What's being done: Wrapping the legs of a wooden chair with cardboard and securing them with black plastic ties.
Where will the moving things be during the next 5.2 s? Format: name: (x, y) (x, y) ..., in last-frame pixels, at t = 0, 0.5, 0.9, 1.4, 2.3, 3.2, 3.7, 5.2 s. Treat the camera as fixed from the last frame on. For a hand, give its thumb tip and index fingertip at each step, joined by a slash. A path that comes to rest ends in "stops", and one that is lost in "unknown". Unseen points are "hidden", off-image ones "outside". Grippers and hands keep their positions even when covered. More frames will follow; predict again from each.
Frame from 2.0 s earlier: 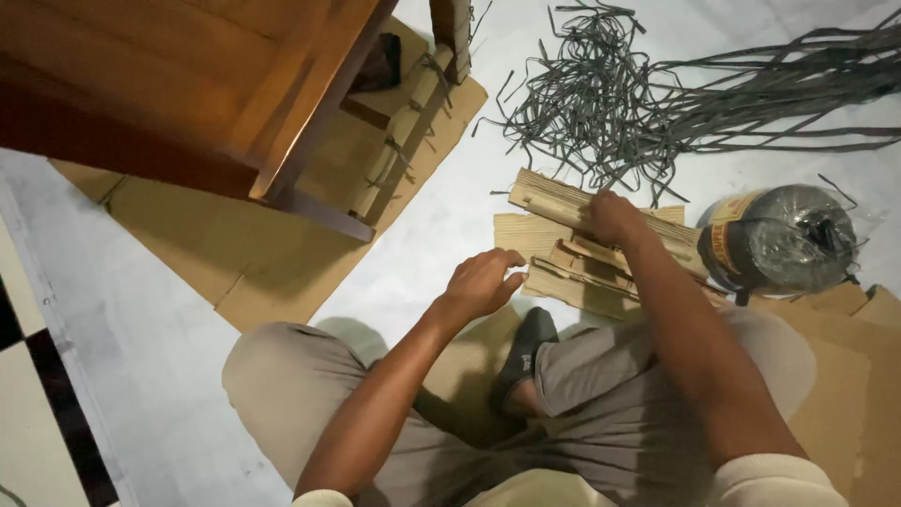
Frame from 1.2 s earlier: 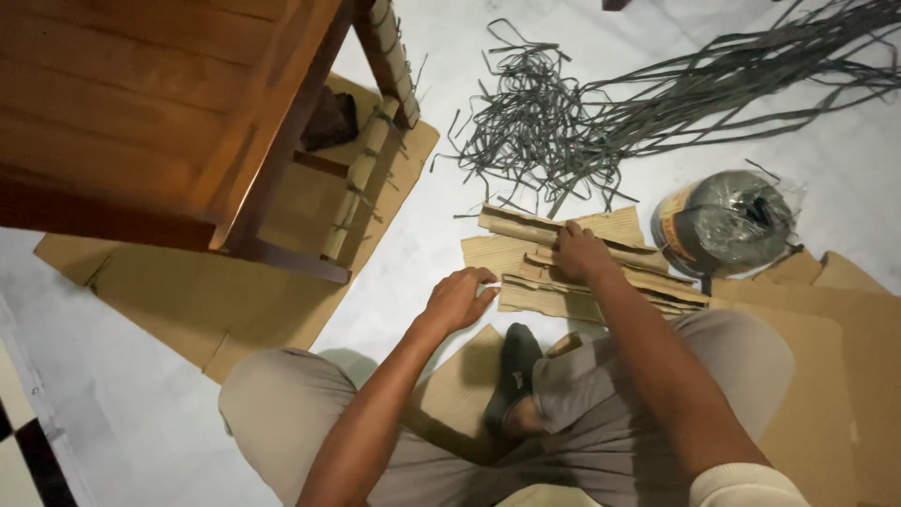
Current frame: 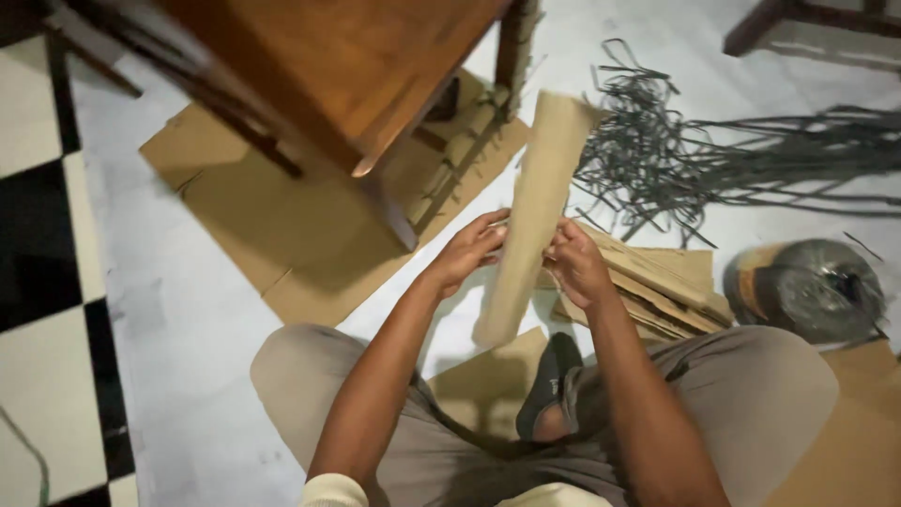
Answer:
wide corrugated cardboard piece: (532, 218) (434, 223) (399, 215) (391, 205) (386, 201) (376, 199) (374, 208) (406, 217)
left hand: (504, 230)/(507, 211) (413, 242)/(409, 228) (372, 223)/(369, 216) (391, 215)/(392, 224) (392, 194)/(357, 175) (398, 209)/(365, 188) (400, 210)/(345, 187) (583, 315)/(583, 306)
right hand: (548, 252)/(548, 221) (451, 244)/(442, 224) (402, 221)/(413, 206) (396, 208)/(397, 195) (386, 158)/(398, 151) (353, 191)/(381, 175) (352, 213)/(389, 187) (584, 282)/(589, 277)

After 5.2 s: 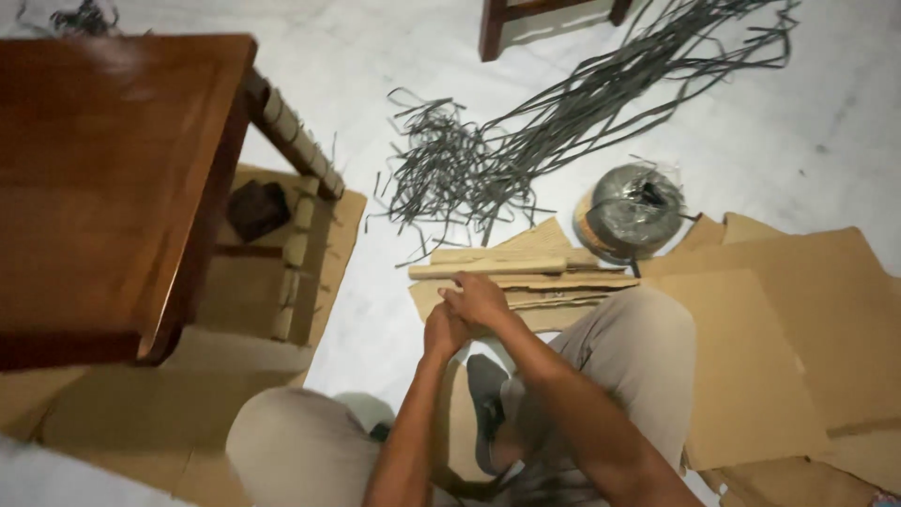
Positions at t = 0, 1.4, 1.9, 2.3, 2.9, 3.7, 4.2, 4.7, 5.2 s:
wide corrugated cardboard piece: (237, 352) (237, 352) (237, 352) (237, 352) (237, 352) (237, 352) (237, 352) (237, 352) (222, 298)
black plastic tie: hidden hidden hidden (448, 181) (391, 230) (334, 317) (298, 347) (329, 305) (267, 274)
left hand: (466, 321)/(465, 310) (462, 291)/(441, 260) (464, 271)/(444, 252) (443, 264)/(435, 252) (383, 243)/(382, 232) (271, 326)/(279, 321) (265, 339)/(270, 337) (219, 347)/(201, 349) (251, 276)/(213, 289)
right hand: (448, 294)/(454, 283) (443, 177)/(445, 160) (439, 207)/(443, 209) (443, 182)/(448, 180) (407, 218)/(406, 218) (388, 311)/(391, 305) (321, 323)/(300, 310) (306, 278)/(305, 292) (235, 241)/(247, 249)

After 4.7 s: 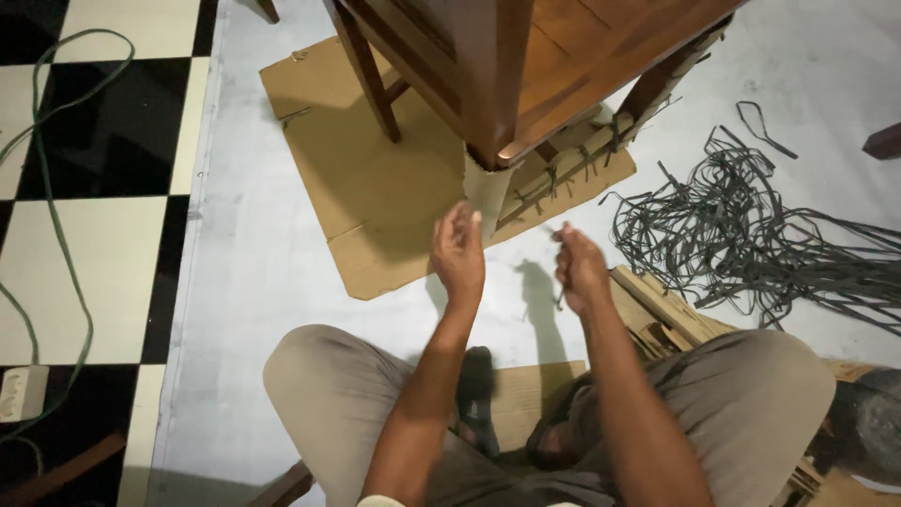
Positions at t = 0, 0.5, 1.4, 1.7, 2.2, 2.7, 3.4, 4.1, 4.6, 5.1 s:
wide corrugated cardboard piece: (484, 194) (481, 180) (474, 188) (466, 192) (466, 183) stops
black plastic tie: (562, 263) (541, 198) (471, 188) (457, 172) (461, 179) (473, 186) (469, 194) (463, 203) (462, 204) (467, 199)
left hand: (481, 217)/(466, 206) (518, 186)/(481, 169) (471, 226)/(478, 227) (440, 170)/(439, 161) (458, 183)/(458, 177) (460, 190)/(459, 189) (464, 196)/(459, 197) (465, 211)/(453, 202) (457, 208)/(453, 207) (447, 205)/(449, 208)
right hand: (569, 229)/(555, 237) (552, 156)/(546, 168) (477, 194)/(489, 182) (466, 191)/(483, 172) (455, 185)/(486, 209) (487, 185)/(498, 170) (479, 194)/(483, 193) (465, 196)/(474, 194) (465, 198)/(472, 194) (476, 204)/(476, 195)

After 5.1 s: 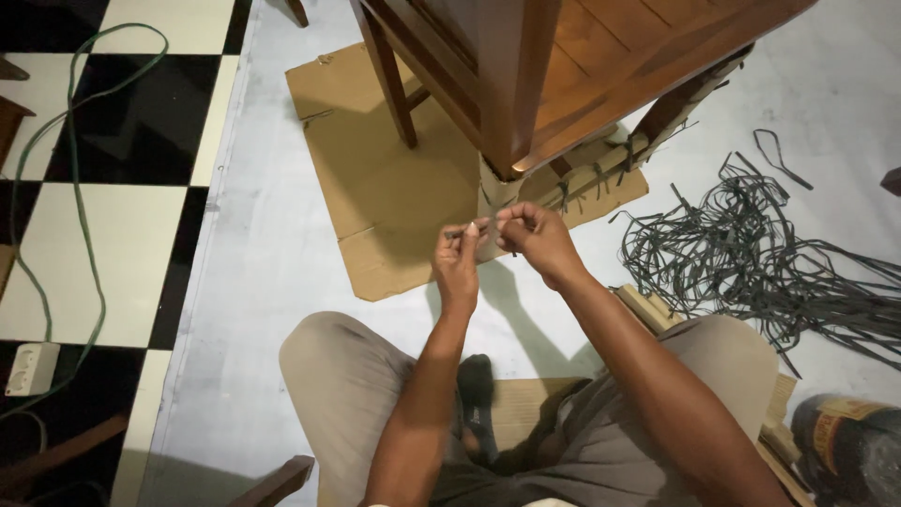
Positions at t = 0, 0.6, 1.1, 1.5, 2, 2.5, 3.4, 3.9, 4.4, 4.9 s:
left hand: (471, 225)/(473, 228) (484, 227)/(484, 229) (480, 220)/(487, 226) (486, 224)/(486, 226) (485, 241)/(489, 220) (484, 236)/(485, 233) (468, 220)/(481, 210) (479, 239)/(489, 232) (481, 237)/(497, 218) (487, 222)/(495, 216)
right hand: (499, 227)/(499, 218) (498, 238)/(498, 233) (500, 237)/(502, 234) (499, 233)/(501, 227) (498, 235)/(496, 231) (512, 234)/(510, 227) (532, 224)/(528, 219) (504, 230)/(497, 216) (498, 227)/(496, 222) (510, 226)/(503, 218)

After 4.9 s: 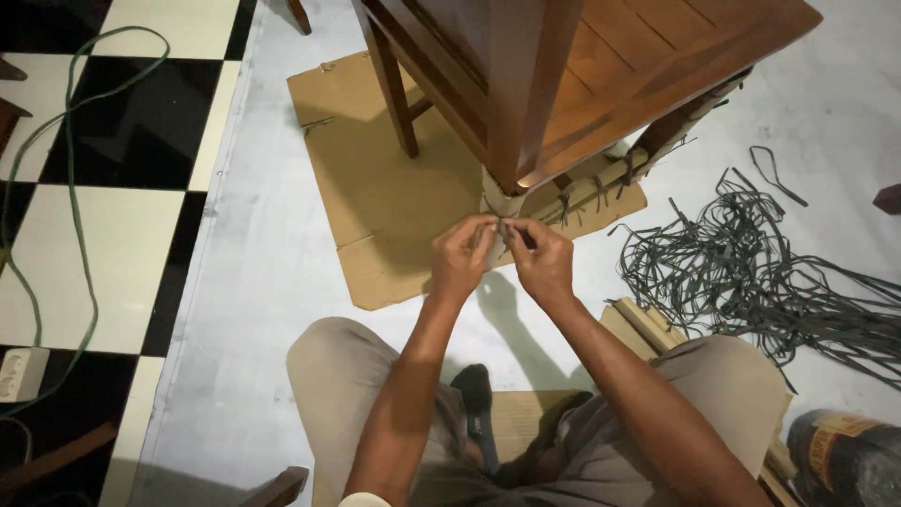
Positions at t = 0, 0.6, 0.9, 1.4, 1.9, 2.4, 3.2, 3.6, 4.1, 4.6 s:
left hand: (491, 227)/(498, 222) (492, 232)/(498, 225) (492, 229)/(498, 223) (491, 225)/(492, 217) (496, 225)/(494, 222) (491, 218)/(490, 225) (493, 214)/(489, 212) (494, 218)/(489, 214) (520, 273)/(515, 272) (592, 348)/(591, 338)
right hand: (513, 232)/(506, 224) (507, 228)/(504, 221) (504, 232)/(501, 223) (502, 238)/(498, 228) (501, 237)/(499, 226) (523, 236)/(516, 229) (522, 244)/(524, 244) (520, 254)/(521, 252) (547, 284)/(546, 285) (617, 330)/(616, 325)

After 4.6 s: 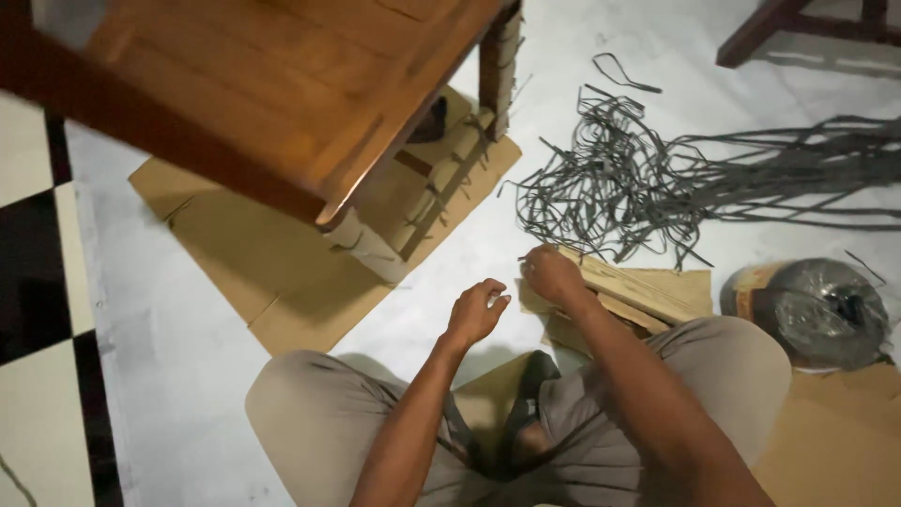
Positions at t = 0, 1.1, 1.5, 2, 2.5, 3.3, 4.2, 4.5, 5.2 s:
black plastic tie: hidden (533, 215) (520, 226) (509, 251) (513, 255) (428, 269) (435, 191) (381, 210) (380, 232)
left hand: (505, 301)/(503, 290) (517, 298)/(517, 290) (511, 274)/(510, 261) (502, 262)/(511, 255) (499, 266)/(502, 263) (423, 280)/(424, 280) (320, 233)/(322, 225) (328, 225)/(328, 196) (332, 257)/(334, 250)
right hand: (528, 269)/(528, 264) (529, 235)/(526, 222) (521, 229)/(520, 223) (514, 254)/(511, 248) (534, 256)/(540, 257) (440, 268)/(447, 263) (431, 180)/(445, 180) (385, 205)/(383, 198) (407, 217)/(414, 221)

